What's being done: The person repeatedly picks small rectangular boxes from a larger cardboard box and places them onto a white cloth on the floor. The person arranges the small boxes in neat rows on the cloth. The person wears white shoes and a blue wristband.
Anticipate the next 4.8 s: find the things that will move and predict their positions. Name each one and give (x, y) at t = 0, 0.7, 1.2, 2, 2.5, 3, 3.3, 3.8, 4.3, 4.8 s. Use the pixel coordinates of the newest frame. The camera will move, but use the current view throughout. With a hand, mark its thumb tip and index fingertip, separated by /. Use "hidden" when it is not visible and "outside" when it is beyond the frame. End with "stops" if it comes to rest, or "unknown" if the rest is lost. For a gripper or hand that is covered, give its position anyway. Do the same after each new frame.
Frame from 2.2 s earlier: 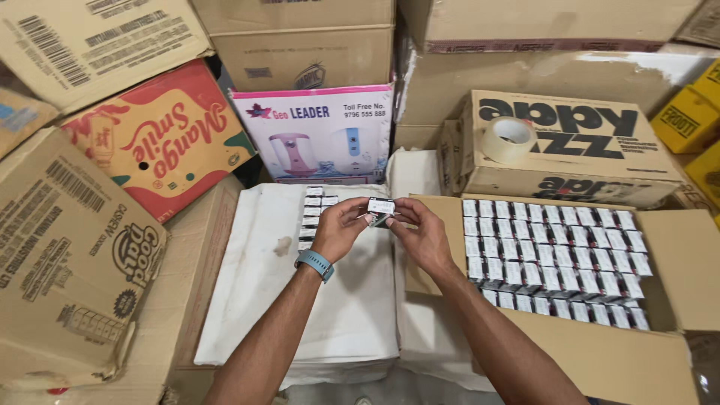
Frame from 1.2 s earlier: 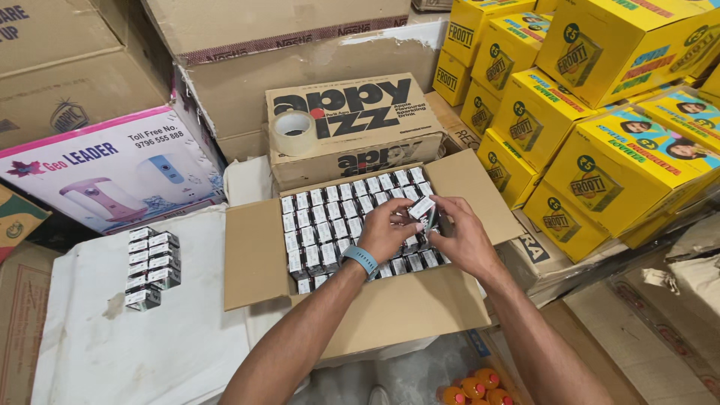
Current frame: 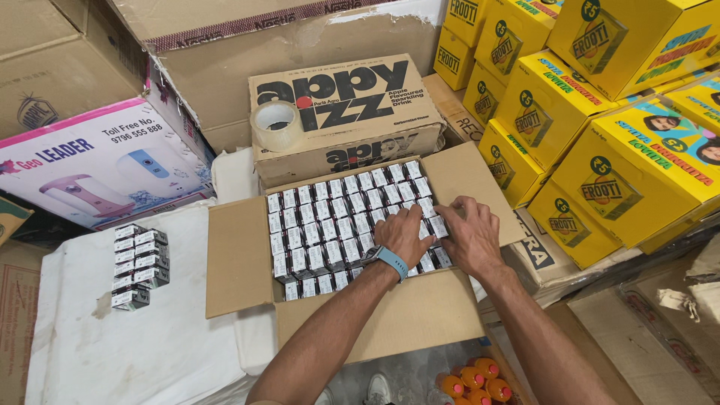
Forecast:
small black-and-white box: (128, 299) (128, 299) (128, 299) (128, 299) (128, 301) (136, 318) (114, 322) (122, 292) (231, 249) (341, 243)
left hand: (431, 238)/(418, 220) (380, 227)/(381, 206) (257, 252)/(252, 220) (57, 316)/(50, 286) (97, 315)/(95, 293) (109, 335)/(109, 311) (88, 340)/(87, 312) (89, 316)/(85, 286) (209, 267)/(208, 235) (326, 260)/(328, 228)
right hand: (445, 244)/(438, 212) (400, 218)/(404, 184) (279, 244)/(278, 208) (88, 300)/(85, 267) (109, 316)/(109, 294) (122, 326)/(108, 314) (88, 336)/(89, 315) (101, 308)/(99, 282) (220, 268)/(225, 238) (347, 258)/(349, 230)

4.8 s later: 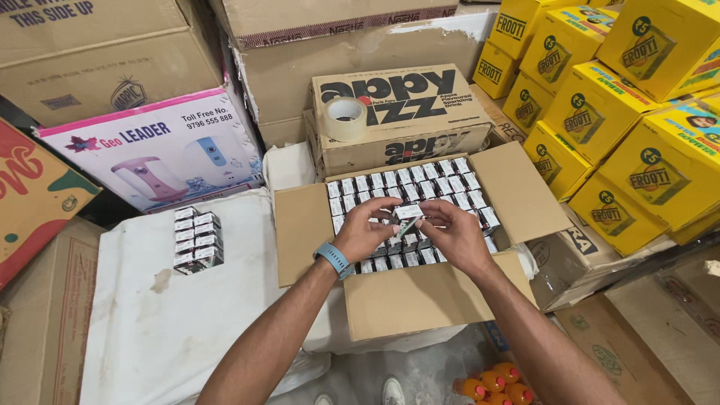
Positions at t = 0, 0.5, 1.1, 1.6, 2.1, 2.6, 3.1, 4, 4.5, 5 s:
small black-and-white box: (407, 217) (372, 237) (350, 255) (350, 256) (348, 257) (348, 264) (342, 260) stops
left hand: (398, 229)/(400, 200) (373, 251)/(367, 225) (348, 262)/(344, 242) (346, 266)/(343, 248) (345, 270)/(343, 257) (343, 277)/(340, 273) (339, 279)/(340, 272) (185, 271)/(177, 245) (193, 267)/(187, 248) (192, 279)/(188, 262)
right hand: (420, 226)/(420, 202) (385, 257)/(377, 218) (357, 268)/(349, 236) (355, 267)/(346, 239) (355, 273)/(346, 245) (358, 267)/(348, 254) (360, 266)/(347, 254) (211, 257)/(202, 232) (201, 267)/(196, 244) (205, 268)/(195, 254)

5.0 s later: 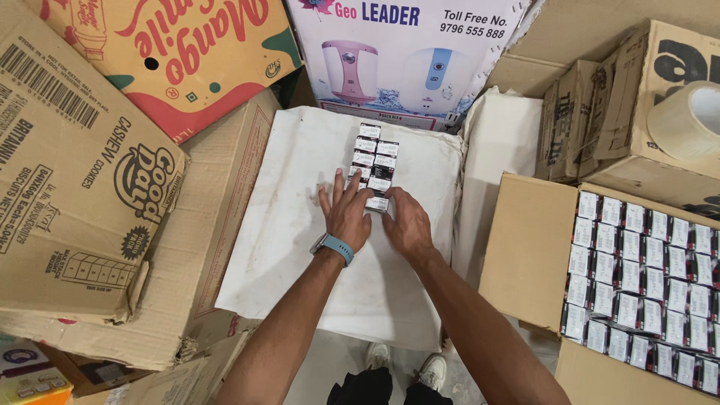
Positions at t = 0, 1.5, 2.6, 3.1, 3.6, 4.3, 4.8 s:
small black-and-white box: (377, 204) (587, 253) (646, 350) (639, 347) (627, 359) (634, 369) (629, 369)
left hand: (366, 218)/(370, 198) (567, 258)/(590, 240) (648, 361)/(649, 335) (624, 356)/(632, 332) (616, 354)/(612, 348) (609, 361)/(599, 353) (594, 347)/(608, 324)
right hand: (388, 216)/(384, 195) (617, 288)/(639, 254) (686, 389)/(665, 334) (673, 389)/(663, 337) (646, 382)/(637, 356) (672, 396)/(642, 362) (671, 373)/(660, 334)

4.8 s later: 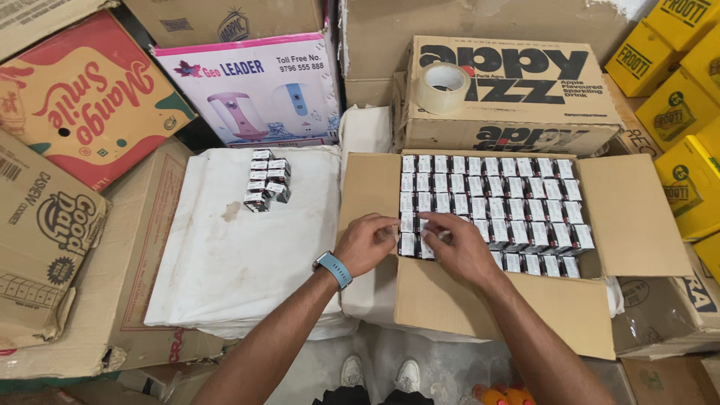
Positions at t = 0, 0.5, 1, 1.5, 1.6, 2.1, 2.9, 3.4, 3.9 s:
small black-and-white box: (277, 190) (277, 190) (277, 190) (275, 190) (275, 190) (271, 184) (353, 165) (451, 205) (450, 243)
left hand: (390, 241)/(400, 225) (292, 213)/(291, 186) (245, 202)/(245, 181) (261, 196)/(261, 181) (260, 197)/(261, 181) (255, 189)/(260, 170) (335, 168)/(345, 147) (437, 213)/(448, 188) (452, 251)/(454, 231)
right hand: (426, 237)/(419, 216) (325, 204)/(321, 168) (262, 191)/(264, 169) (275, 195)/(281, 179) (272, 196)/(279, 181) (264, 184)/(272, 174) (354, 174)/(359, 154) (465, 215)/(463, 189) (466, 245)/(456, 225)

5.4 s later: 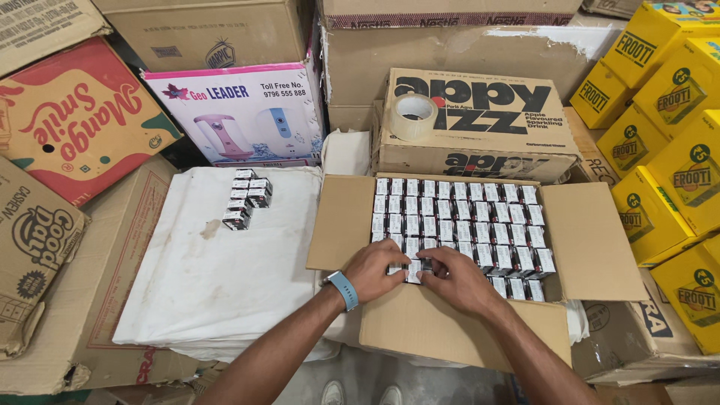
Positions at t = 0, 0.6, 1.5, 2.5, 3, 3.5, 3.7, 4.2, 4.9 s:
small black-and-white box: (413, 270) (395, 271) stops
small black-and-white box: (258, 196) (258, 196) (258, 196) (259, 188) (286, 183) (371, 209) (403, 227) (431, 257) (437, 270)
left hand: (403, 271)/(409, 263) (298, 227)/(304, 190) (235, 203)/(241, 187) (244, 194)/(247, 171) (269, 187)/(273, 166) (358, 216)/(363, 193) (396, 234)/(401, 214) (439, 274)/(432, 253) (441, 284)/(441, 258)
right hand: (425, 277)/(419, 254) (343, 213)/(348, 188) (256, 200)/(261, 184) (251, 191)/(258, 179) (281, 186)/(285, 168) (372, 213)/(376, 194) (410, 234)/(412, 215) (447, 276)/(442, 245) (452, 276)/(439, 254)

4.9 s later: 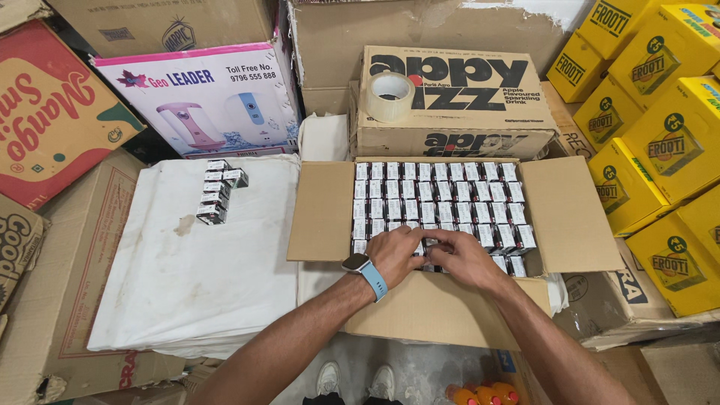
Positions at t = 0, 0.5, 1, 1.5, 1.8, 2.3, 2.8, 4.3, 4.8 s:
small black-and-white box: (420, 247) (416, 256) (414, 256) (399, 256) stops
small black-and-white box: (208, 213) (208, 213) (208, 213) (208, 213) (208, 213) (208, 213) (209, 213) (237, 170) (378, 175)
left hand: (424, 262)/(423, 235) (414, 265)/(409, 254) (410, 260)/(409, 248) (321, 221)/(322, 192) (241, 216)/(238, 188) (174, 218)/(171, 196) (193, 219)/(192, 200) (221, 168)/(218, 146) (370, 174)/(374, 152)
right hand: (434, 253)/(420, 232) (423, 262)/(418, 231) (428, 259)/(423, 240) (363, 211)/(362, 180) (281, 204)/(283, 169) (200, 207)/(208, 183) (209, 218)/(212, 202) (208, 176)/(238, 174) (364, 184)/(384, 186)

